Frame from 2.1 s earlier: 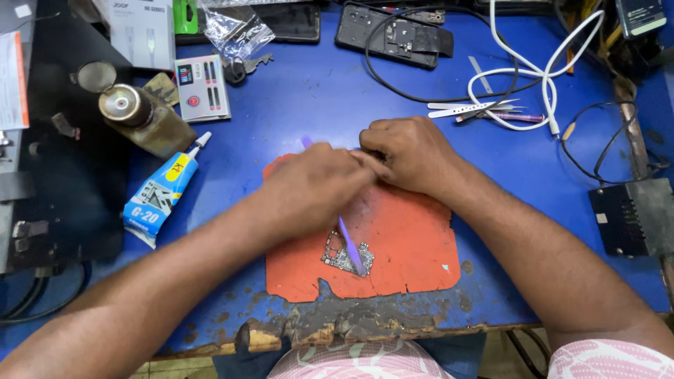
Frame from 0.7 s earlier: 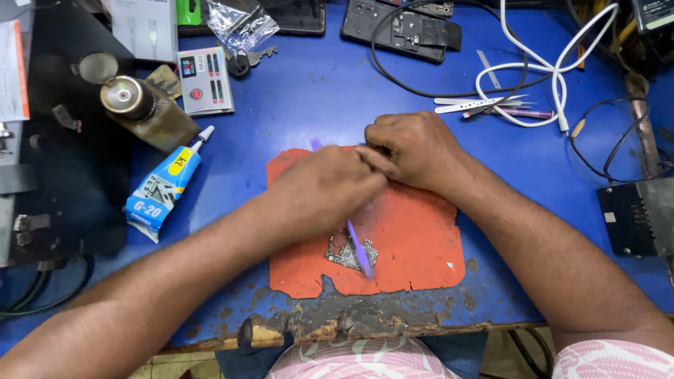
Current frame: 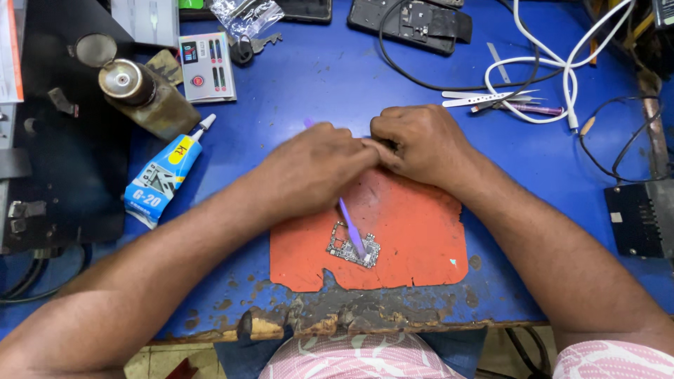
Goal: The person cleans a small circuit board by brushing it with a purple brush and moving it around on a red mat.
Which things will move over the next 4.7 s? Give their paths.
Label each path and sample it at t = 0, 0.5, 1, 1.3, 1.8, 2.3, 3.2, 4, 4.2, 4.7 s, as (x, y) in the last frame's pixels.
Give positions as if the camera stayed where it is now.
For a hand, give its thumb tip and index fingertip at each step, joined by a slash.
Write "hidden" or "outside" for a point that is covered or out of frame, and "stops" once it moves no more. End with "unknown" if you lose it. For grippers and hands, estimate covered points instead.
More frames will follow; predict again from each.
purple brush: (349, 221) (351, 224) (358, 243) (358, 236) (362, 245) (359, 244) (356, 243) (354, 247) (352, 237) (346, 225)
left hand: (355, 174)/(365, 166) (358, 175)/(374, 165) (370, 199)/(372, 192) (368, 191)/(361, 184) (371, 200)/(375, 193) (373, 199)/(363, 192) (368, 198)/(367, 192) (366, 198)/(366, 196) (365, 191)/(364, 184) (355, 179)/(361, 173)

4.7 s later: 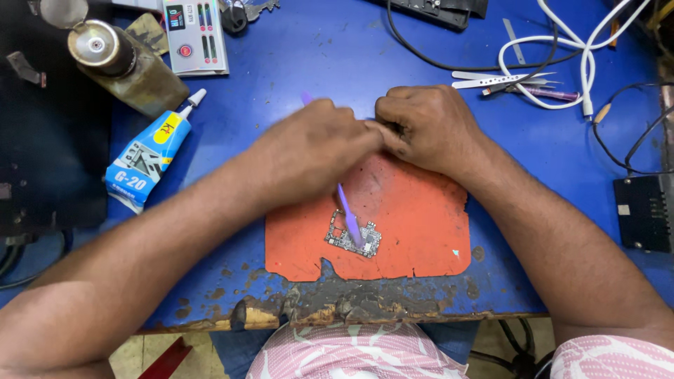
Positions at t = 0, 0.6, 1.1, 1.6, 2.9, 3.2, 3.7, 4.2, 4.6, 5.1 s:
purple brush: (347, 207) (350, 226) (347, 217) (341, 205) (338, 217) (339, 221) (339, 213) (351, 214) (360, 226) (360, 218)
left hand: (358, 158)/(365, 151) (368, 178)/(365, 171) (364, 162)/(374, 151) (354, 157)/(355, 148) (353, 167)/(354, 158) (351, 167)/(355, 155) (356, 159)/(356, 152) (363, 165)/(371, 151) (367, 184)/(375, 168) (365, 173)/(369, 150)

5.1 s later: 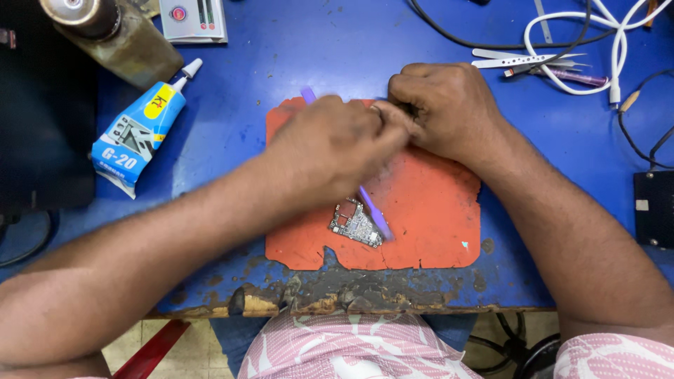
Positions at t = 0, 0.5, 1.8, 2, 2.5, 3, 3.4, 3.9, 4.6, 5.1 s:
purple brush: (369, 202) (371, 198) (358, 198) (364, 219) (358, 207) (351, 192) (361, 219) (356, 198) (366, 220) (365, 217)
left hand: (376, 154)/(382, 129) (374, 151)/(383, 124) (371, 146)/(379, 132) (382, 164)/(380, 157) (370, 151)/(374, 138) (366, 136)/(366, 125) (377, 164)/(372, 157) (371, 143)/(375, 131) (382, 171)/(378, 161) (380, 165)/(378, 153)

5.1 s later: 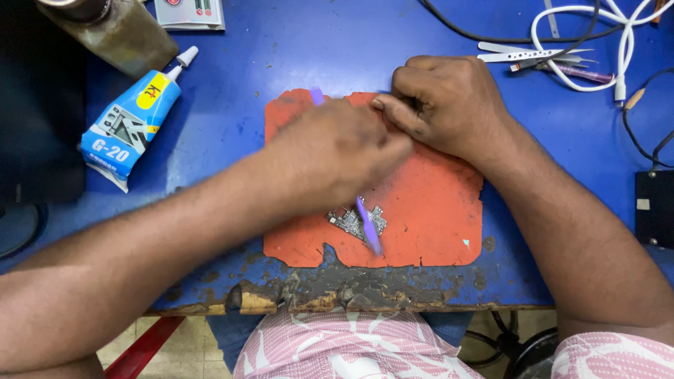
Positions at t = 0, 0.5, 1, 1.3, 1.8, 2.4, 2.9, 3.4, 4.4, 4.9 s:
purple brush: (364, 215) (350, 184) (352, 196) (348, 188) (355, 214) (360, 211) (368, 214) (362, 188) (368, 216) (355, 186)
left hand: (380, 162)/(379, 149) (366, 125)/(368, 111) (370, 141)/(376, 123) (371, 126)/(370, 115) (378, 161)/(378, 150) (376, 157)/(378, 141) (382, 161)/(378, 149) (371, 135)/(375, 116) (383, 168)/(376, 157) (370, 130)/(369, 116)

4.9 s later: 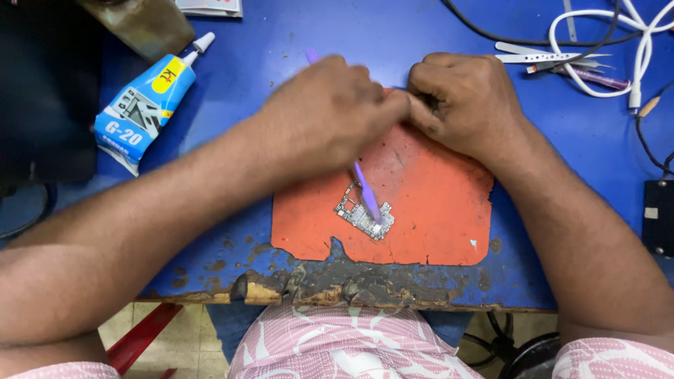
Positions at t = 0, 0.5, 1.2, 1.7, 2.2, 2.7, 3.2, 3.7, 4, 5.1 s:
purple brush: (363, 183) (365, 199) (362, 185) (361, 180) (366, 187) (375, 196) (379, 191) (383, 204) (373, 201) (363, 190)
left hand: (381, 127)/(380, 113) (383, 141)/(386, 127) (380, 129)/(384, 114) (376, 126)/(371, 110) (383, 136)/(398, 111) (390, 148)/(401, 119) (391, 140)/(396, 113) (394, 152)/(392, 141) (388, 142)/(387, 131) (384, 136)/(393, 123)

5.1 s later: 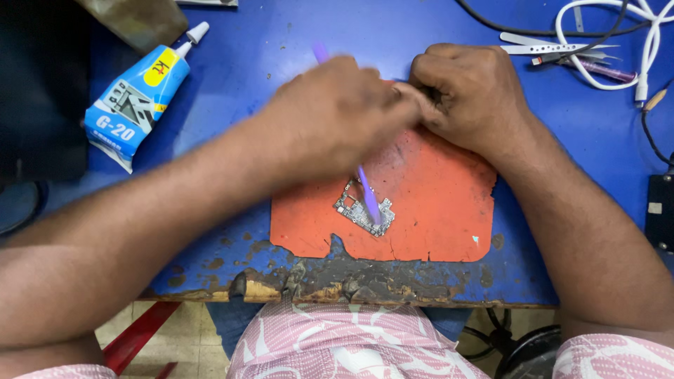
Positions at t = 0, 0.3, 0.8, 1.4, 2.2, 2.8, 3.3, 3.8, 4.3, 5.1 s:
purple brush: (365, 185) (363, 190) (357, 176) (357, 174) (352, 188) (351, 176) (355, 190) (371, 208) (362, 176) (372, 197)
left hand: (388, 130)/(397, 116) (387, 131)/(395, 113) (385, 119)/(387, 105) (386, 123)/(386, 109) (383, 129)/(389, 115) (380, 116)/(379, 101) (382, 131)/(389, 113) (395, 151)/(391, 140) (384, 121)/(380, 109) (387, 144)/(391, 128)

